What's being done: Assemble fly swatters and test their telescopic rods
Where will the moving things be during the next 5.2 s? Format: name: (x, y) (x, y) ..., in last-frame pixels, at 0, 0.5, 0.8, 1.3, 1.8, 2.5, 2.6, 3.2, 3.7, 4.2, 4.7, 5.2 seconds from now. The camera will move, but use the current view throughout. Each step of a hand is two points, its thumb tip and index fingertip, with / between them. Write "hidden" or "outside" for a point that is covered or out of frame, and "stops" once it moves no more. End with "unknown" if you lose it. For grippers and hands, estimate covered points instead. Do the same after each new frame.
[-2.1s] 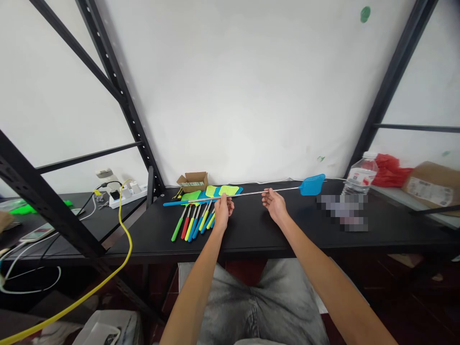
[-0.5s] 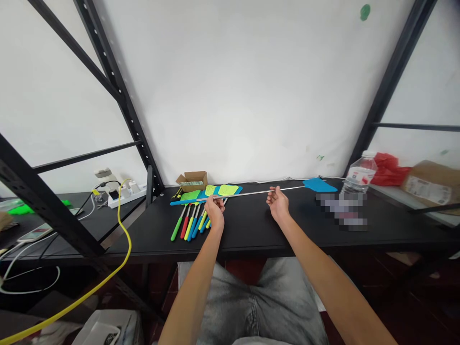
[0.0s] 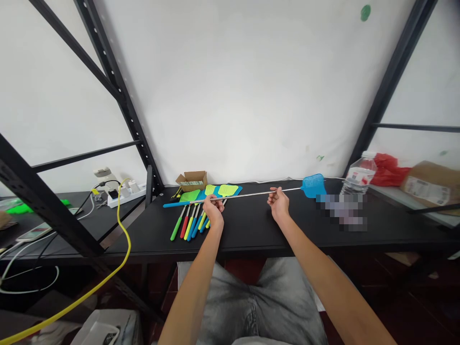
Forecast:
left hand: (211, 196)/(215, 199) (204, 199)/(210, 202) (206, 199)/(210, 201) (212, 194)/(219, 198) (229, 194)/(237, 199) (221, 192)/(225, 205) (224, 193)/(226, 207) stops
right hand: (280, 185)/(273, 190) (308, 190)/(290, 185) (307, 188)/(297, 188) (302, 189)/(294, 191) (292, 186)/(286, 189) (297, 191)/(290, 192) (295, 190)/(289, 191) (293, 186)/(286, 192) (288, 185)/(282, 190) (284, 186)/(278, 190) (279, 186)/(274, 191) (275, 187)/(269, 192)

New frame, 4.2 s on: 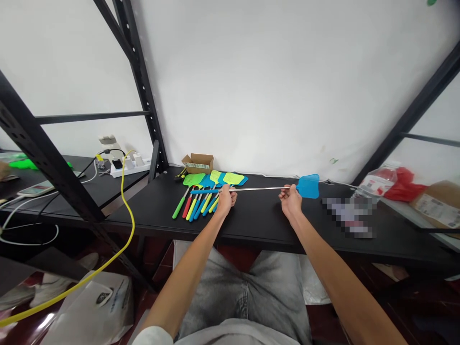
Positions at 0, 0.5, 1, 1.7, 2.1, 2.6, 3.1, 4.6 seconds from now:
left hand: (231, 183)/(229, 195) (231, 183)/(230, 195) (233, 182)/(231, 196) (235, 184)/(232, 197) (238, 184)/(235, 199) (243, 185)/(238, 200) (244, 186)/(240, 200) (247, 187)/(244, 200)
right hand: (294, 182)/(286, 186) (289, 182)/(282, 186) (285, 181)/(278, 186) (287, 182)/(283, 185) (286, 182)/(282, 186) (285, 181)/(280, 186) (281, 181)/(276, 185) (276, 182)/(271, 185)

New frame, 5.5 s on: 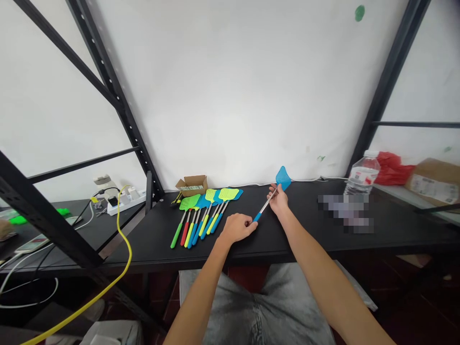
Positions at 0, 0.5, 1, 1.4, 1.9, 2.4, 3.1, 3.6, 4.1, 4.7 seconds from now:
blue telescopic fly swatter: (270, 199) (268, 197) (264, 197) (260, 197) (256, 198) (258, 194) (258, 189) (258, 190) (254, 190) (282, 202)
left hand: (256, 223)/(247, 230) (256, 220)/(249, 231) (256, 220)/(248, 230) (255, 219)/(248, 230) (253, 217)/(247, 229) (253, 216)/(246, 227) (248, 211)/(247, 219) (247, 211)/(247, 208) stops
right hand: (279, 182)/(273, 185) (276, 182)/(272, 187) (270, 183)/(267, 189) (264, 185)/(262, 191) (259, 187)/(257, 194) (259, 187)/(255, 191) (274, 180)/(257, 183) (266, 184)/(256, 184) (252, 194)/(250, 187) (279, 201)/(279, 198)

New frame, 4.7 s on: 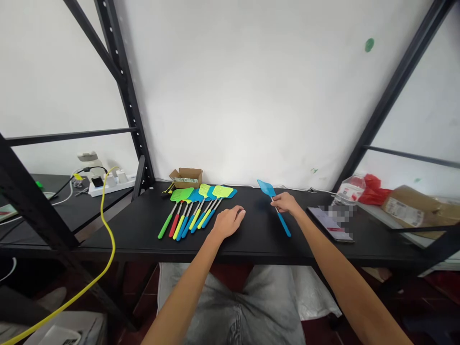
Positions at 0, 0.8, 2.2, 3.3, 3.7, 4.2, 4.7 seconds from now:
blue telescopic fly swatter: (275, 206) (284, 207) (287, 209) stops
neon yellow telescopic fly swatter: (213, 204) (214, 203) (239, 200) (243, 198) (246, 202) stops
left hand: (244, 211)/(243, 210) (215, 208)/(215, 207) (235, 206)/(236, 199) (236, 206)/(237, 202) (242, 209)/(241, 204) stops
right hand: (271, 205)/(272, 202) (282, 207)/(284, 205) (248, 198)/(243, 196) (246, 198)/(240, 193) (250, 197)/(245, 199) stops

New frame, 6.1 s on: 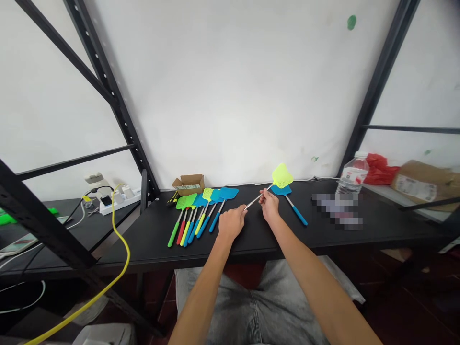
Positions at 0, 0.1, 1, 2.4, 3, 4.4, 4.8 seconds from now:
left hand: (246, 211)/(246, 207) (247, 212)/(247, 208) (243, 210)/(242, 207) (235, 211)/(235, 208) (242, 211)/(241, 207) stops
right hand: (264, 187)/(261, 192) (267, 186)/(262, 191) (249, 196)/(247, 202) (265, 187)/(261, 192) (248, 198)/(245, 204) (244, 203)/(242, 207) (246, 198)/(245, 206)

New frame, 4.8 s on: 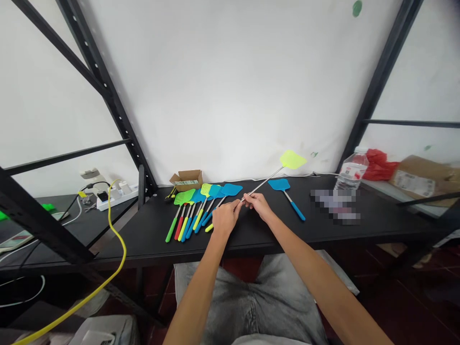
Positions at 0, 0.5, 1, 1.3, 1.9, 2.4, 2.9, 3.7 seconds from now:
neon yellow telescopic fly swatter: (255, 190) (256, 190) (257, 189) (257, 190) (256, 192) (247, 199) (233, 205) (214, 202)
left hand: (241, 204)/(240, 203) (243, 204)/(241, 203) (242, 204)/(241, 203) (243, 204)/(241, 203) (240, 207)/(238, 206) (224, 217)/(221, 216) (197, 227)/(196, 224) (173, 221)/(175, 213)
right hand: (244, 194)/(243, 202) (248, 190)/(246, 199) (252, 187)/(249, 195) (256, 185)/(252, 193) (261, 184)/(256, 189) (265, 182)/(262, 187) stops

